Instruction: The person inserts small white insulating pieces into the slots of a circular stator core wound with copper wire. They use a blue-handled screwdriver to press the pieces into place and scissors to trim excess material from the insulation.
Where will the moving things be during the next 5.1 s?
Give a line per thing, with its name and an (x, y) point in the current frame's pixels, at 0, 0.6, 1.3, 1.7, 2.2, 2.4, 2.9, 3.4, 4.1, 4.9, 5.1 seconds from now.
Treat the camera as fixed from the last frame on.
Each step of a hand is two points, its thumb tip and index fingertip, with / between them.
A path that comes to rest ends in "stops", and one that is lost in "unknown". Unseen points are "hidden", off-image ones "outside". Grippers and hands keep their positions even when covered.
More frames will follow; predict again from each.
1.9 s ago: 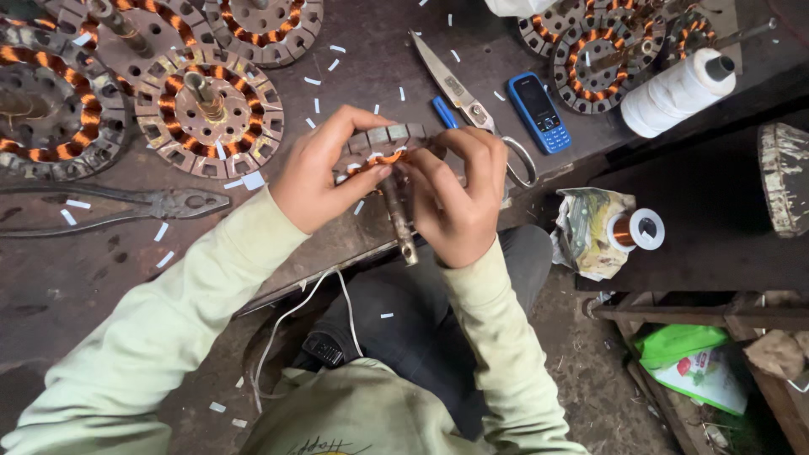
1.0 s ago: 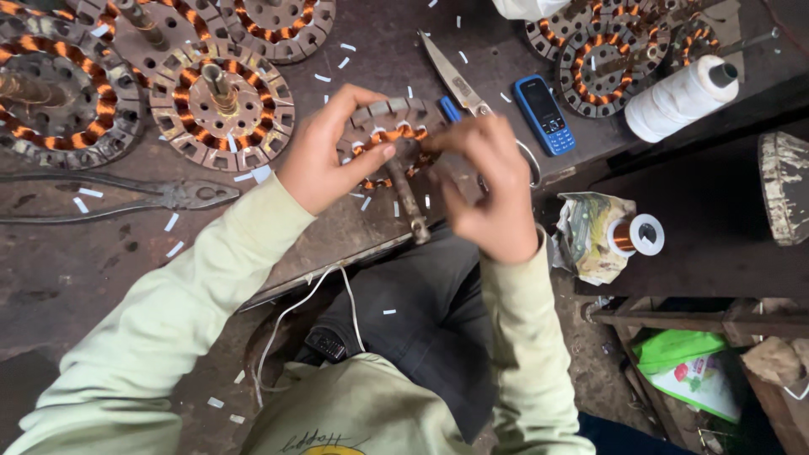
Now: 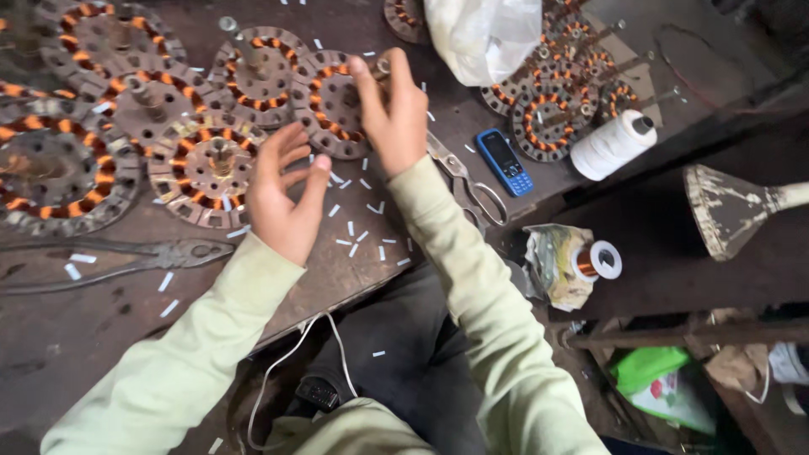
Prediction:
copper-wound stator with shaft: (339, 104) (317, 103) (317, 120) stops
dark copper-wound stator with shaft: (547, 123) (547, 123) (529, 117) (537, 105) (441, 211) (385, 241) (376, 233) (381, 226) (384, 220) (365, 209) (365, 205)
left hand: (323, 163)/(296, 129) (340, 180)/(329, 152) (346, 189)/(338, 162) (345, 180)/(338, 153) (378, 248)/(360, 164) (367, 242)/(366, 196) (370, 241)/(360, 202) (369, 236)/(380, 203) (385, 237)/(383, 210) (176, 253)/(195, 235) (176, 246)/(207, 227)
right hand: (356, 63)/(377, 79) (343, 65)/(361, 70) (553, 105)/(563, 101) (574, 78)/(574, 83) (494, 133)/(466, 160) (424, 161)/(398, 192) (406, 159)/(386, 171) (407, 228)/(421, 202) (405, 235)/(411, 226) (392, 211)/(398, 189) (385, 221)/(388, 202)

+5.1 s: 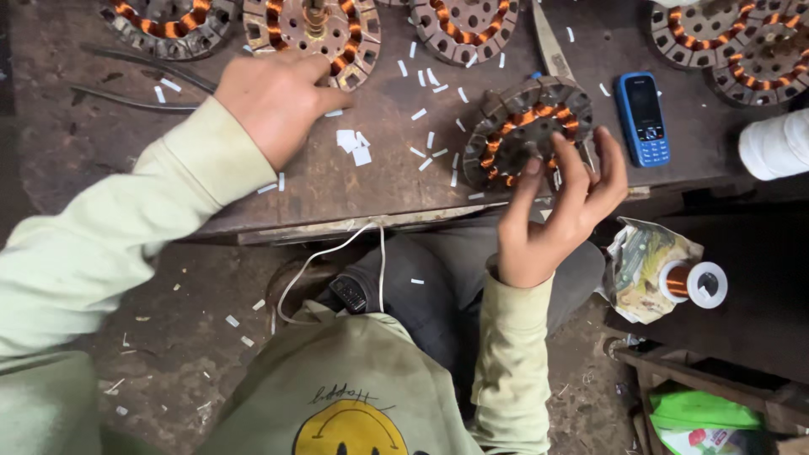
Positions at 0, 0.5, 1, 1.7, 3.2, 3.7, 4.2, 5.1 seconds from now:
dark copper-wound stator with shaft: (527, 136) (540, 142) (543, 164) (541, 170) (540, 184) (539, 188) (542, 185) (529, 223)
small white insulating piece: hidden (446, 161) (595, 162) (585, 181) (558, 203) (558, 202) (552, 195) (533, 224)
left hand: (312, 109)/(346, 100) (431, 160)/(434, 145) (552, 139)/(550, 93) (530, 177)/(542, 151) (532, 208)/(552, 175) (535, 211)/(551, 179) (535, 222)/(549, 167) (516, 243)/(534, 203)
right hand: (538, 162)/(555, 142) (478, 199)/(500, 173) (591, 174)/(604, 166) (590, 194)/(603, 186) (563, 221)/(573, 209) (557, 234)/(564, 205) (585, 224)/(600, 198) (529, 248)/(556, 226)

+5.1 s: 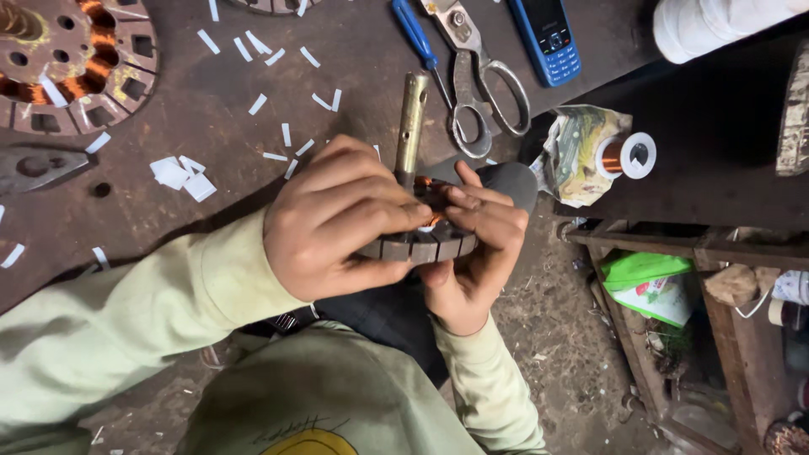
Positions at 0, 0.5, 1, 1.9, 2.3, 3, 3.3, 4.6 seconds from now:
dark copper-wound stator with shaft: (420, 231) (416, 185) (397, 161) (398, 171) (392, 178) stops
small white insulating piece: (426, 229) (434, 162) hidden hidden hidden hidden hidden hidden
small white insulating piece: hidden hidden hidden (443, 200) (424, 200) (420, 209) (422, 204) (407, 199)
left hand: (411, 258)/(416, 209) (419, 184)/(404, 124) (411, 179)/(411, 113) (403, 200)/(410, 152) (392, 204)/(411, 156) (386, 216)/(398, 174) (390, 215)/(404, 172) (387, 216)/(397, 165)
right hand: (426, 267)/(462, 211) (426, 205)/(494, 183) (246, 261)/(237, 237) (458, 215)/(468, 215) (444, 213)/(445, 214) (441, 230)/(439, 223) (440, 219)/(440, 225) (434, 233)/(417, 221)

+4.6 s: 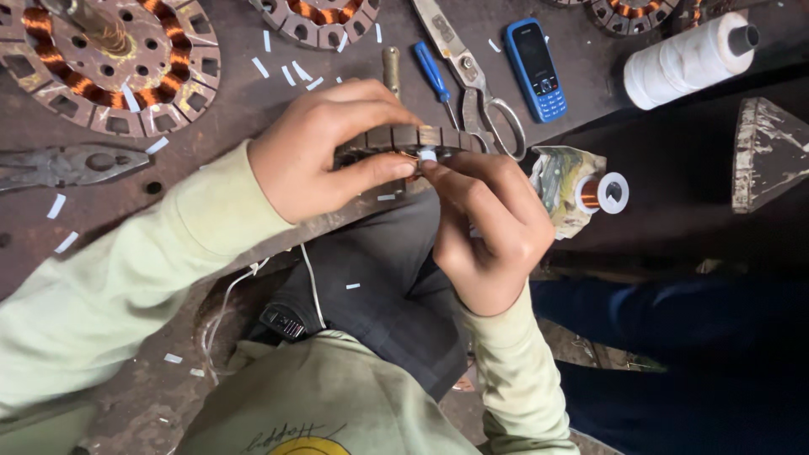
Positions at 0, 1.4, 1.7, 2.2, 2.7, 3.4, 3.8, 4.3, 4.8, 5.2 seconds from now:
dark copper-wound stator with shaft: (411, 144) (410, 177) (407, 199) (415, 190) (406, 139) (401, 138) (387, 141) (399, 140) (379, 147) (412, 150)
blue-handled screwdriver: (439, 88) (439, 88) (439, 88) (439, 88) (441, 75) (622, 149) (539, 115) (532, 197) (444, 124) (313, 220)
small white insulating piece: (427, 154) (423, 189) (416, 195) (421, 187) (423, 136) (421, 136) (422, 138) (422, 141) (423, 151) (423, 158)
left hand: (407, 176)/(416, 130) (418, 205)/(413, 154) (404, 223)/(411, 168) (412, 223)/(414, 165) (411, 165)/(392, 113) (404, 160)/(393, 108) (402, 165)/(393, 114) (393, 162)/(387, 116) (391, 165)/(390, 115) (388, 180)/(397, 126)
right hand: (449, 190)/(437, 169) (395, 218)/(448, 151) (404, 229)/(441, 183) (433, 210)/(446, 173) (444, 94)/(463, 75) (601, 131)/(633, 129) (509, 119)/(550, 95) (488, 176)/(524, 169) (420, 139)/(448, 95) (328, 205)/(313, 169)

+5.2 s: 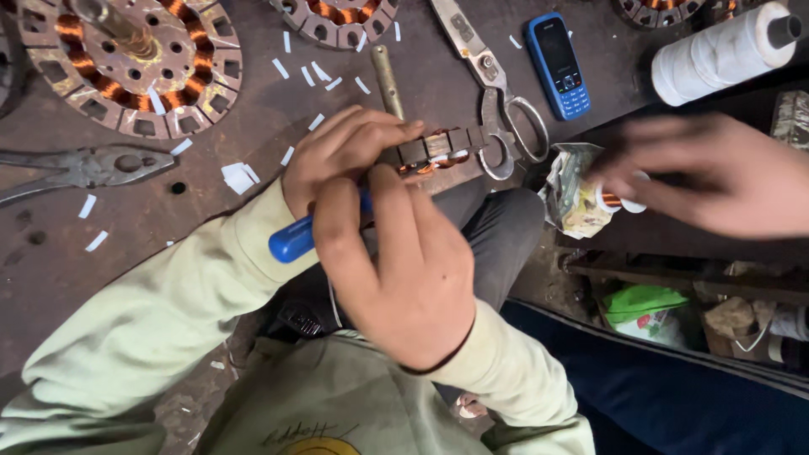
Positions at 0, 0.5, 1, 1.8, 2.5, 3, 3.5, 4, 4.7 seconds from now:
dark copper-wound stator with shaft: (427, 150) (427, 153) (421, 152) (453, 124) (468, 129) (478, 129) (466, 134) (464, 138) (468, 152)
blue-handled screwdriver: (331, 222) (332, 225) (331, 225) (647, 147) (647, 82) (629, 136) (646, 122) (600, 101) (596, 148)
left hand: (402, 181)/(413, 126) (406, 181)/(403, 132) (409, 179)/(409, 124) (469, 149)/(448, 98) (490, 151)/(465, 116) (490, 149)/(470, 107) (481, 156)/(459, 116) (478, 161)/(458, 119) (484, 171)/(466, 133)
right hand: (345, 207)/(333, 172) (330, 225)/(322, 190) (320, 229)/(314, 195) (649, 130)/(648, 139) (611, 78)/(632, 77) (657, 124)/(643, 117) (660, 111)/(656, 117) (569, 101)/(597, 97) (615, 138)/(615, 134)

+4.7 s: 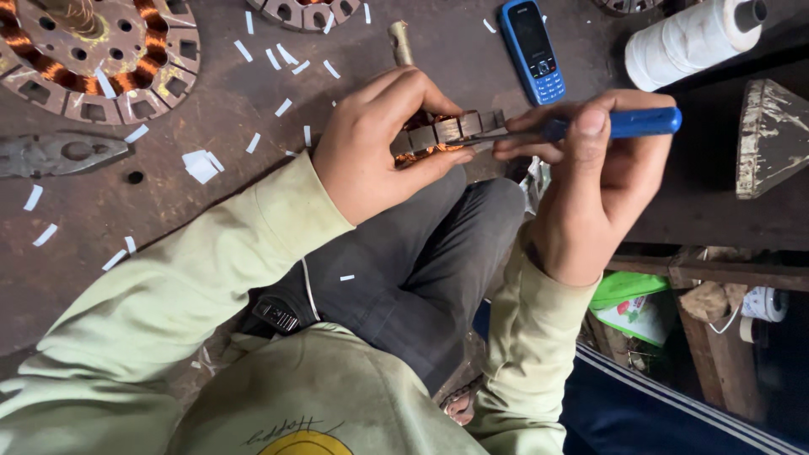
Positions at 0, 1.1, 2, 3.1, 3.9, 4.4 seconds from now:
dark copper-wound stator with shaft: (445, 134) (445, 138) (451, 141) (457, 150) (460, 147) (463, 153)
blue-handled screwdriver: (575, 128) (531, 227) (560, 237) (551, 242) (505, 257) (585, 207)
left hand: (461, 154)/(443, 114) (461, 158)/(436, 119) (462, 159)/(436, 123) (462, 175)/(448, 136) (453, 170)/(448, 131) (461, 185)/(454, 137)
right hand: (594, 117)/(593, 114) (516, 235)/(577, 220) (522, 202)/(569, 214) (538, 202)/(558, 222) (489, 222)/(521, 237) (549, 178)/(598, 180)

